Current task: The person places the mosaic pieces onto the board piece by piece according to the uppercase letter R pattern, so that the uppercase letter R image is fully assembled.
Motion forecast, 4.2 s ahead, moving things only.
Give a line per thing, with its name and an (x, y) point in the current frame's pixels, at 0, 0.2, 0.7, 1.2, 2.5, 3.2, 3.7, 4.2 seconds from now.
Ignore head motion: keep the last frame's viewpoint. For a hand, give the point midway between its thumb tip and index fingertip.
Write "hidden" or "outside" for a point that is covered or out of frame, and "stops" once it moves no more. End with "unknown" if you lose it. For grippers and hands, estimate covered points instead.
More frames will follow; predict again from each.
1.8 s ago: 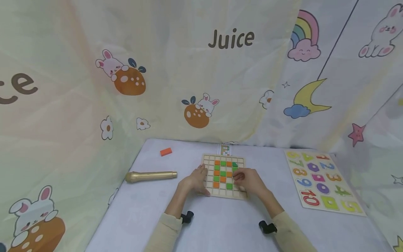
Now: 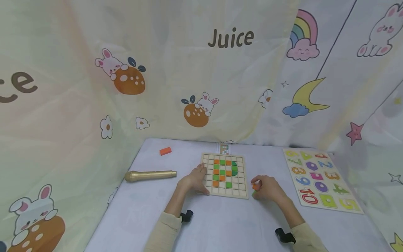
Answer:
green square mosaic tile: (255, 195) (250, 190) (238, 186) (223, 186) (215, 190) stops
right hand: (255, 191) (251, 188) (240, 183) (225, 183) (221, 187) (246, 182) (256, 187) (251, 186)

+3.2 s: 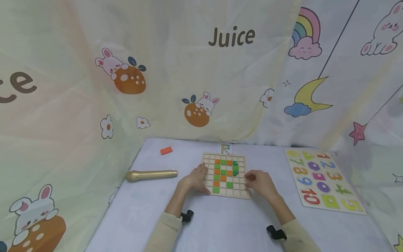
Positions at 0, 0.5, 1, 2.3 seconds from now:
orange square mosaic tile: (257, 187) (257, 187) (252, 187) (237, 192)
right hand: (247, 182) (257, 187) (252, 186) (236, 187)

